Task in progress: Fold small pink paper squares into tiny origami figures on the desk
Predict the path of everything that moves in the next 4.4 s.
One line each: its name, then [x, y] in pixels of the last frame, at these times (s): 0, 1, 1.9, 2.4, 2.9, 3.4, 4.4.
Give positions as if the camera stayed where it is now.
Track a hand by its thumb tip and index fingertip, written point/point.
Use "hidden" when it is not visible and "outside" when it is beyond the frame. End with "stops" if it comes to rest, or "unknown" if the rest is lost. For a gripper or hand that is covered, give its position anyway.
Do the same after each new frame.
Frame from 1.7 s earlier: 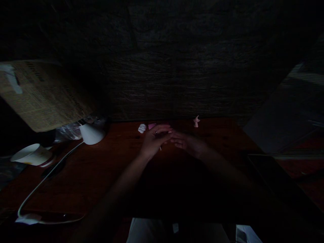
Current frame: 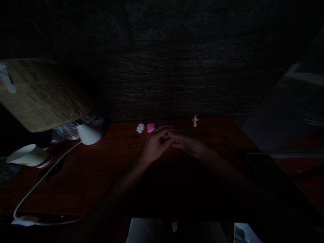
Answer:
small pink ball: [169, 136] [166, 126] [172, 131] [173, 137] [169, 131] [170, 135] [170, 135]
left hand: [174, 137]/[176, 132] [170, 130]/[172, 127] [173, 135]/[175, 130] [177, 139]/[174, 138] [173, 133]/[171, 131] [176, 136]/[169, 121] [173, 137]/[176, 126]
right hand: [167, 133]/[166, 133] [170, 123]/[167, 133] [175, 119]/[170, 128] [174, 119]/[168, 128] [173, 122]/[170, 129] [170, 129]/[168, 129] [169, 133]/[168, 130]

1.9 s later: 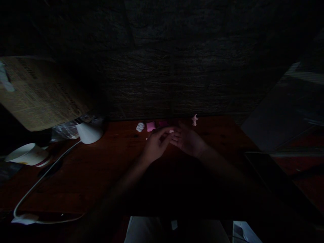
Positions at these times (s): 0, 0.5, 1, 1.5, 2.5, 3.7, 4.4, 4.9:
small pink ball: [172, 131] [172, 136] [169, 131] [169, 134] [170, 135] [168, 139] [170, 132] [170, 135]
left hand: [173, 135]/[175, 130] [177, 139]/[174, 137] [173, 133]/[170, 131] [176, 136]/[169, 121] [173, 137]/[176, 126] [174, 139]/[177, 129] [172, 136]/[172, 127] [171, 136]/[173, 128]
right hand: [175, 119]/[170, 128] [174, 119]/[167, 128] [172, 122]/[169, 129] [170, 129]/[168, 129] [168, 132]/[168, 130] [169, 136]/[167, 132] [172, 132]/[169, 127] [170, 133]/[166, 129]

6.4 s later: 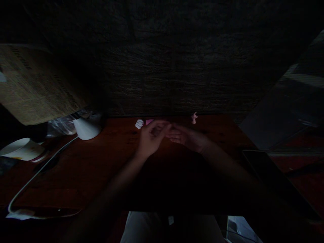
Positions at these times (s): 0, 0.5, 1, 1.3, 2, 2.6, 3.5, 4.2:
small pink ball: [165, 127] [162, 126] [165, 129] [169, 126] [168, 125] [164, 123] [159, 124] [157, 124]
left hand: [170, 126]/[168, 126] [164, 121]/[163, 121] [166, 120]/[167, 123] [168, 122]/[169, 123] [167, 122]/[167, 123] [166, 121]/[165, 121] [164, 118]/[161, 127] [160, 115]/[157, 129]
right hand: [170, 125]/[167, 127] [171, 124]/[169, 122] [165, 133]/[162, 129] [168, 130]/[166, 128] [168, 128]/[164, 126] [173, 123]/[166, 127] [172, 126]/[170, 134] [170, 128]/[169, 136]

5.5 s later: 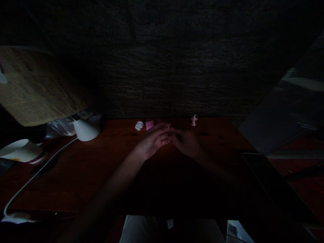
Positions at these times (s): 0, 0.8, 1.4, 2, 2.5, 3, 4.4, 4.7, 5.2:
small pink ball: [167, 127] [161, 130] [160, 129] [159, 131] [165, 129] [156, 129] [161, 130] stops
tiny pale pink figure: [194, 120] [194, 120] [194, 120] [194, 120] [194, 120] [194, 120] [191, 124] [187, 125] [184, 127]
left hand: [169, 128]/[167, 128] [166, 122]/[161, 133] [165, 122]/[160, 132] [165, 121]/[161, 133] [167, 126]/[166, 124] [159, 115]/[155, 133] [165, 122]/[161, 129] [170, 130]/[165, 128] [170, 130]/[165, 128]
right hand: [171, 135]/[167, 141] [171, 136]/[167, 141] [171, 137]/[168, 143] [170, 137]/[168, 143] [170, 138]/[167, 142] [170, 138]/[166, 143] [194, 121]/[192, 118] [186, 127]/[182, 124] [184, 127]/[182, 129]

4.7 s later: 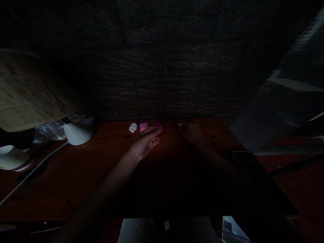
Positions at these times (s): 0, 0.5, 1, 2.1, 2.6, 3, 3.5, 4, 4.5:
tiny pale pink figure: [181, 125] [178, 127] [187, 121] stops
right hand: [180, 127]/[176, 124] [178, 126]/[176, 128] [178, 130]/[173, 131] [186, 117]/[185, 118] [188, 116]/[189, 117] [190, 117]/[189, 117] [188, 116]/[188, 116] [186, 117]/[186, 118] [187, 118]/[186, 118]

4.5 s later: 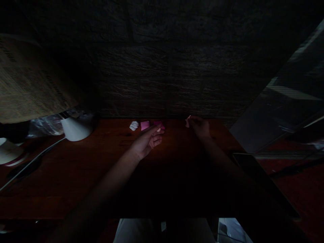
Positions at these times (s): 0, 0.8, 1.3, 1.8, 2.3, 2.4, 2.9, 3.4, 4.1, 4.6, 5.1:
small pink ball: [158, 130] [159, 129] [157, 129] [169, 127] [170, 137] stops
large pale pink piece: hidden hidden hidden [152, 137] [150, 138] [151, 137] [157, 130] [161, 132] [159, 131] [159, 131] [144, 124]
left hand: [163, 124]/[161, 128] [162, 123]/[161, 128] [165, 128]/[158, 132] [153, 123]/[155, 122] [154, 135]/[151, 135] [154, 136]/[151, 135] [162, 129]/[156, 129] [164, 129]/[162, 127] [167, 131]/[165, 128] [166, 130]/[164, 127] [147, 118]/[146, 119]
right hand: [189, 119]/[188, 119] [203, 110]/[199, 117] [163, 127]/[153, 135] [168, 127]/[167, 126] [170, 139]/[165, 134] [170, 140]/[165, 134] [170, 125]/[169, 127] [165, 132]/[163, 130] [165, 133]/[164, 133] [165, 132]/[165, 131] [168, 130]/[168, 130]

